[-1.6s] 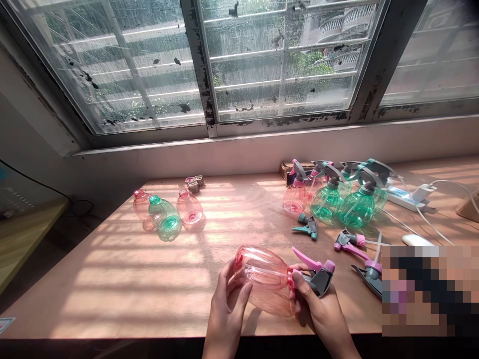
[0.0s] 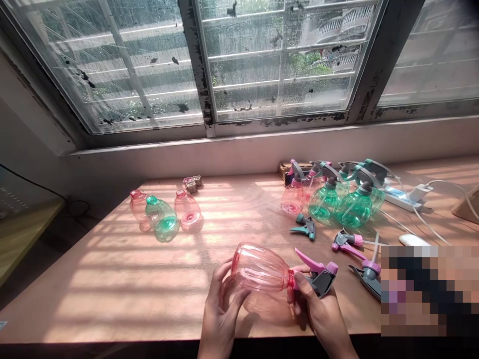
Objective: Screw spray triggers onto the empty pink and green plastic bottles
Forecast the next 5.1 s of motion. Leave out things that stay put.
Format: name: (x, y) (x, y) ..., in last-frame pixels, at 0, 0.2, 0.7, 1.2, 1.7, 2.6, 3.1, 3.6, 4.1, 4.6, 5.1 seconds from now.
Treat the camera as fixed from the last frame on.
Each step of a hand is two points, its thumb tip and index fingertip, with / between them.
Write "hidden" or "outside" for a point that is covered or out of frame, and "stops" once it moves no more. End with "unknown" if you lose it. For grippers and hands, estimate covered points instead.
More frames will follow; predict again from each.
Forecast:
pink plastic bottle: (260, 267) (259, 268) (253, 269) (243, 271) (244, 268) (259, 267) (283, 274) (304, 239) (320, 214) stops
pink and grey spray trigger: (320, 279) (320, 283) (304, 289) (292, 301) (292, 295) (309, 278) (318, 240) (325, 208) (329, 187) stops
left hand: (245, 283)/(234, 265) (245, 286)/(230, 265) (236, 280)/(224, 258) (229, 276)/(215, 265) (238, 275)/(222, 254) (245, 274)/(237, 253) (262, 289)/(262, 264) (263, 290)/(267, 279) (262, 287)/(266, 278) (265, 287)/(267, 278) (252, 275)/(246, 250)
right hand: (292, 275)/(290, 280) (293, 275)/(290, 288) (280, 289)/(279, 284) (273, 300)/(268, 281) (277, 290)/(261, 274) (288, 280)/(283, 292) (293, 279)/(297, 258) unknown

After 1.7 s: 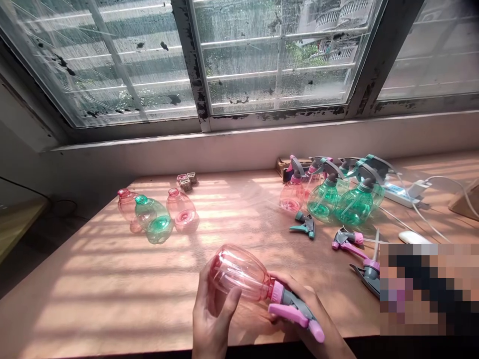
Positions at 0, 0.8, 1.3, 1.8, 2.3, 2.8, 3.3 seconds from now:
pink plastic bottle: (242, 272) (258, 271) (283, 277) (305, 239) (321, 212) stops
pink and grey spray trigger: (297, 309) (314, 285) (322, 243) (328, 207) (331, 184) stops
left hand: (235, 280)/(219, 257) (244, 279)/(234, 255) (262, 294)/(261, 266) (263, 296)/(267, 283) (261, 292)/(266, 282) (265, 292)/(266, 281) (251, 279)/(244, 251)
right hand: (279, 299)/(260, 278) (289, 284)/(284, 296) (294, 283)/(298, 260) unknown

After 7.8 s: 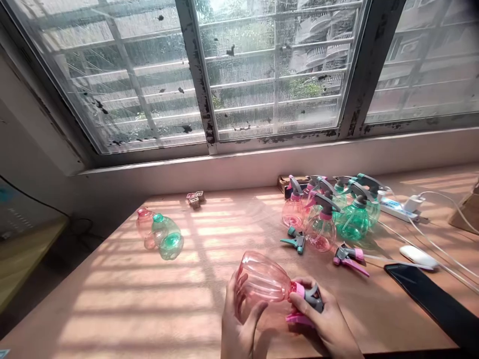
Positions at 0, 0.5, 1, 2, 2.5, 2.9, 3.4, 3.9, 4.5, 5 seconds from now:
pink plastic bottle: (265, 278) (259, 281) (252, 283) (262, 278) (260, 281) (260, 281) (263, 278) stops
right hand: (290, 292)/(290, 288) (283, 299)/(284, 292) (280, 303)/(282, 294) (291, 292)/(290, 285) (288, 294)/(288, 288) (285, 295)/(287, 291) (288, 292)/(290, 285) stops

